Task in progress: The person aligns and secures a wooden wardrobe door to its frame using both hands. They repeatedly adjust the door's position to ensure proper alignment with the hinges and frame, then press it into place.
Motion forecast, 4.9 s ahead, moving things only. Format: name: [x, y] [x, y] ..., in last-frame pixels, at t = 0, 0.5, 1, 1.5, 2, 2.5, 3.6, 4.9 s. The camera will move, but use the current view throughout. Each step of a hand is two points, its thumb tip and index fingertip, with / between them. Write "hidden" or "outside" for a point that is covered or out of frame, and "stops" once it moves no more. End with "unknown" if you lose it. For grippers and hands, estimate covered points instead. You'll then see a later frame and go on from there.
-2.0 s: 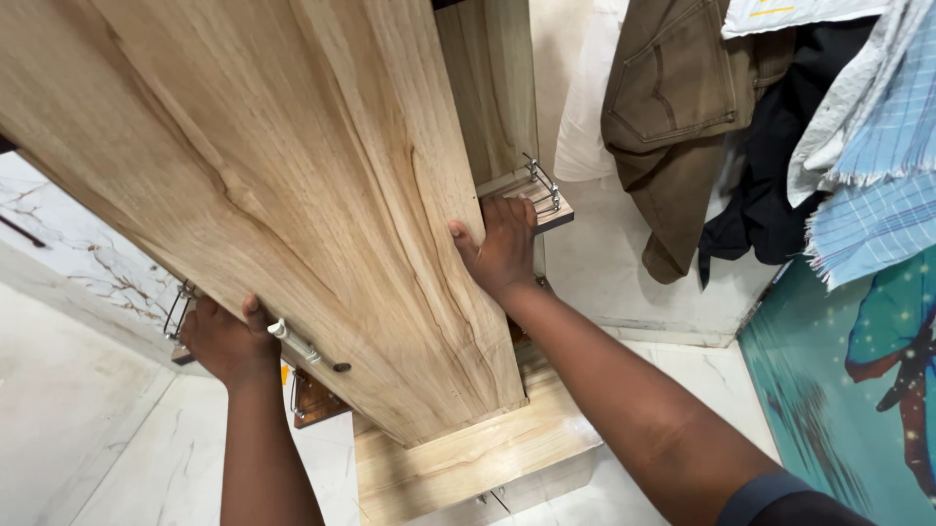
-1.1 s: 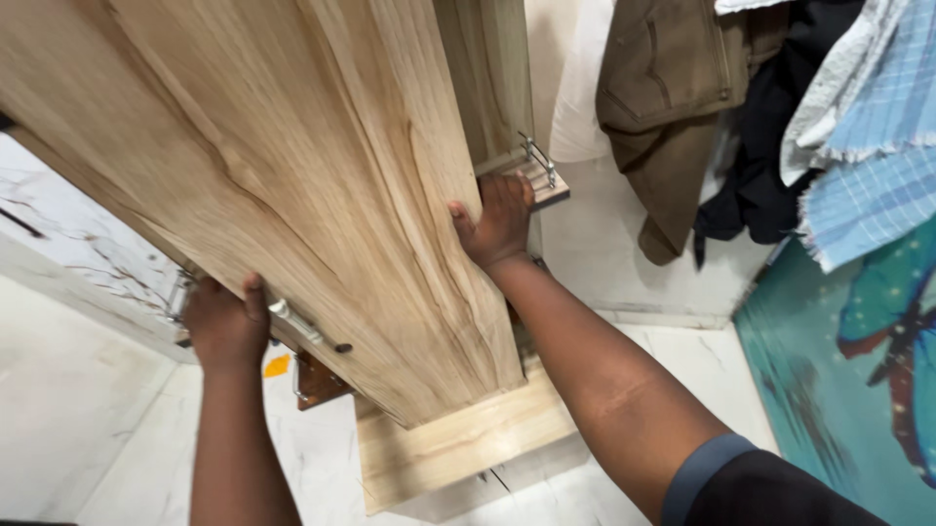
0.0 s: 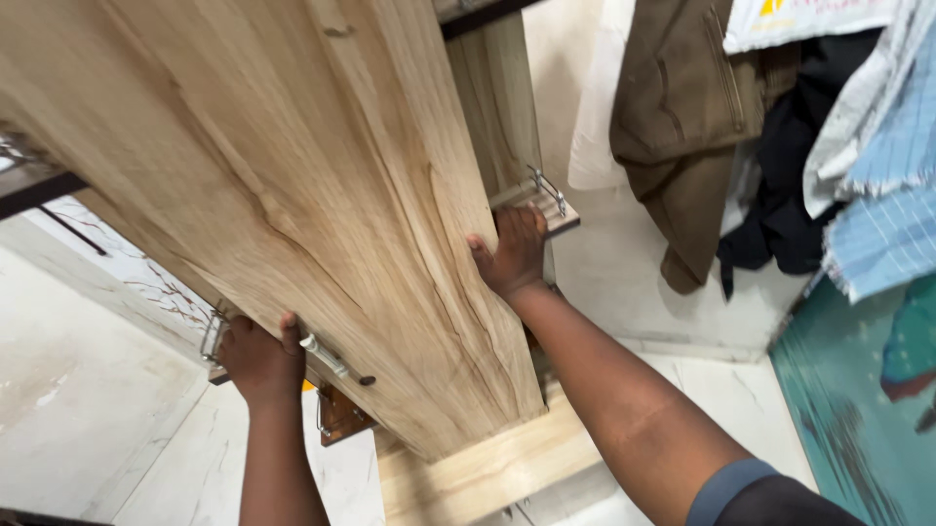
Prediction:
tall wooden cabinet with side shelves: [376, 248] [372, 249] [368, 258] [376, 250] [379, 257] [382, 253] [376, 257] [383, 267]
left hand: [296, 310]/[254, 314] [290, 313]/[254, 318] [286, 314]/[255, 318] [298, 309]/[258, 315] [301, 317]/[262, 321] [305, 313]/[266, 323] [300, 327]/[264, 337] [305, 346]/[260, 357]

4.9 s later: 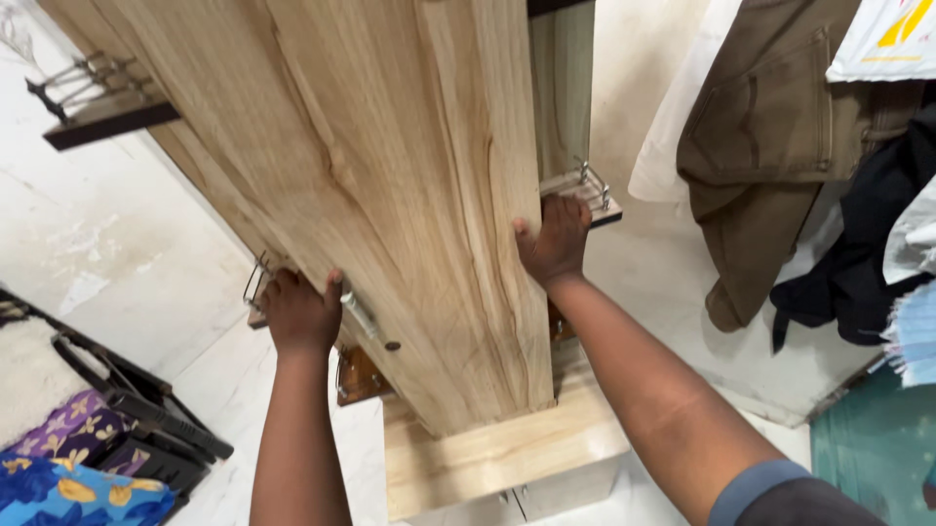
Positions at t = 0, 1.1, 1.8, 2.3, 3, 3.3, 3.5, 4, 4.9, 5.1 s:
left hand: [338, 272]/[302, 273] [344, 269]/[311, 277] [350, 280]/[309, 289] [353, 286]/[306, 291] [349, 301]/[303, 312] [349, 310]/[294, 304] [360, 316]/[312, 293] [356, 321]/[310, 303] [372, 306]/[320, 300] [369, 302]/[320, 298]

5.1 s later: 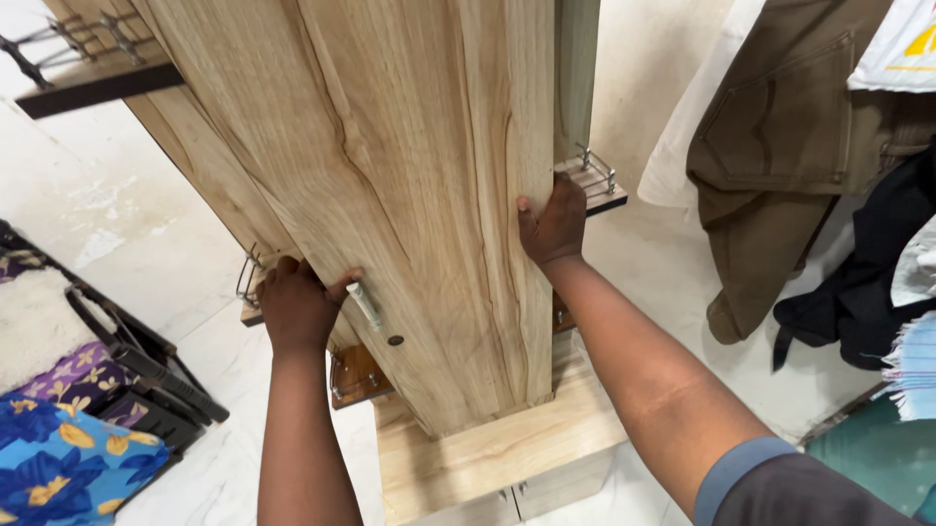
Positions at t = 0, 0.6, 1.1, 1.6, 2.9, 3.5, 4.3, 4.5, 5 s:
left hand: [363, 273]/[317, 266] [359, 276]/[302, 274] [364, 289]/[306, 278] [355, 303]/[326, 277] [370, 296]/[323, 292] [367, 303]/[322, 301] [352, 311]/[300, 304] [357, 299]/[306, 302] [367, 296]/[318, 305]

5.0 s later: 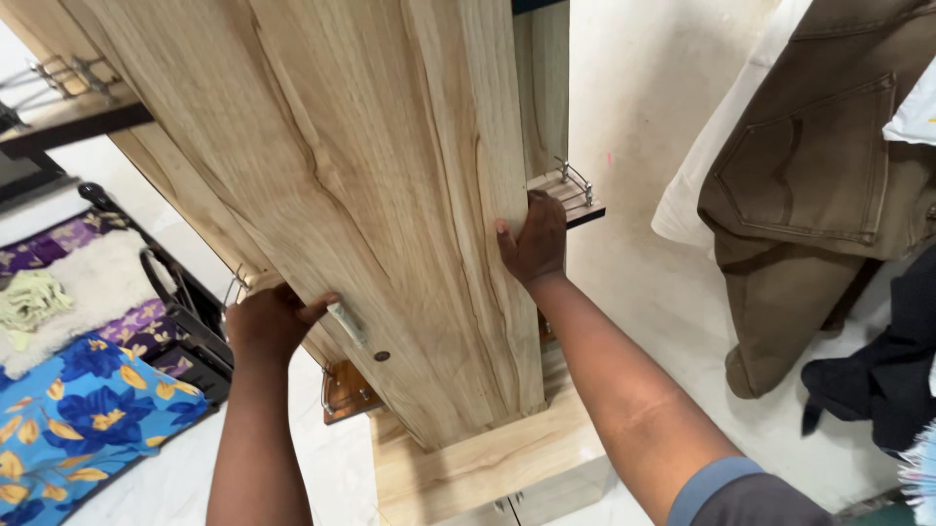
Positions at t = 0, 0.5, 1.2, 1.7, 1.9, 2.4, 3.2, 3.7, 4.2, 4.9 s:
left hand: [340, 302]/[300, 304] [344, 301]/[298, 313] [349, 315]/[303, 328] [347, 305]/[312, 303] [347, 300]/[303, 288] [348, 299]/[288, 313] [345, 302]/[291, 319] [348, 301]/[293, 324] [346, 301]/[288, 326] [346, 314]/[304, 330]
right hand: [497, 220]/[527, 194] [499, 220]/[525, 195] [501, 217]/[524, 190] [491, 200]/[529, 205] [489, 194]/[525, 196] [508, 193]/[521, 195] [511, 193]/[521, 193] [512, 190]/[521, 190] [504, 187]/[511, 188] [511, 196]/[525, 192]

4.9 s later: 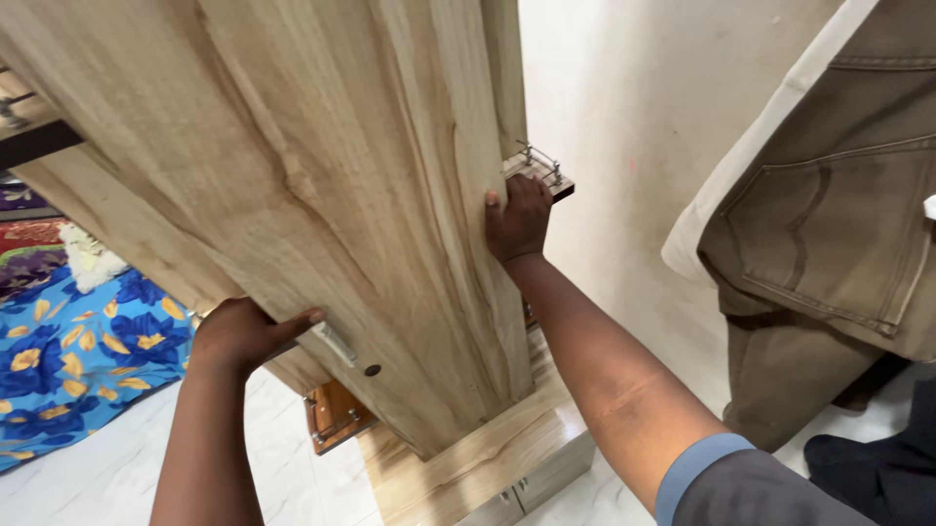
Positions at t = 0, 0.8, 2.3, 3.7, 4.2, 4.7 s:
left hand: [322, 320]/[278, 338] [317, 315]/[278, 314] [319, 313]/[275, 332] stops

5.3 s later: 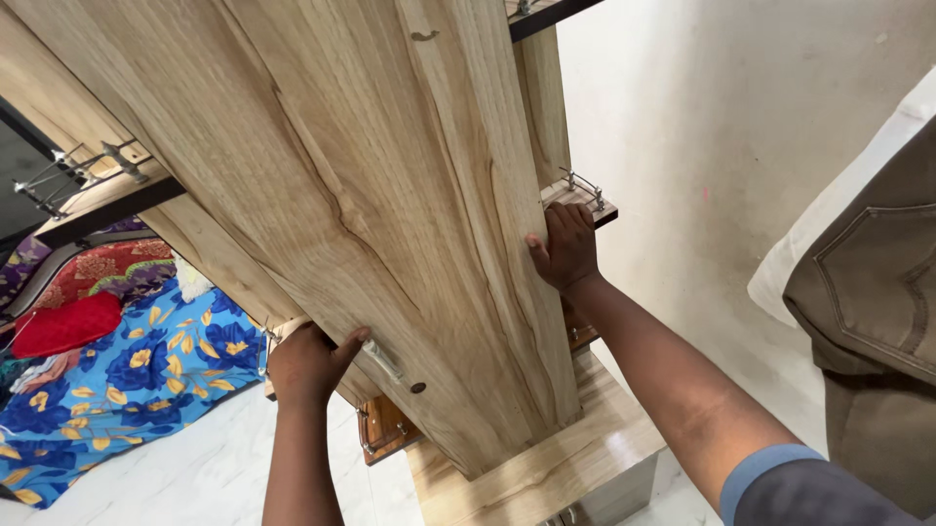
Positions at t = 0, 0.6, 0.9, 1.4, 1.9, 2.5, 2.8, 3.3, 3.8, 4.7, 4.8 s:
left hand: [369, 333]/[330, 341] [369, 331]/[330, 350] [367, 332]/[328, 350] [364, 313]/[327, 310] [358, 307]/[325, 320] [361, 311]/[331, 326] [362, 313]/[330, 329] [361, 313]/[329, 326] [362, 315]/[328, 322] [364, 322]/[324, 318] [363, 325]/[324, 319]
right hand: [527, 231]/[543, 220] [527, 230]/[544, 217] [524, 223]/[538, 212] [516, 195]/[529, 189] [518, 194]/[528, 193] [521, 196]/[529, 196] [521, 197]/[528, 195] [518, 197]/[524, 191] [519, 200]/[523, 197] [520, 201]/[525, 207] [521, 201]/[526, 209]

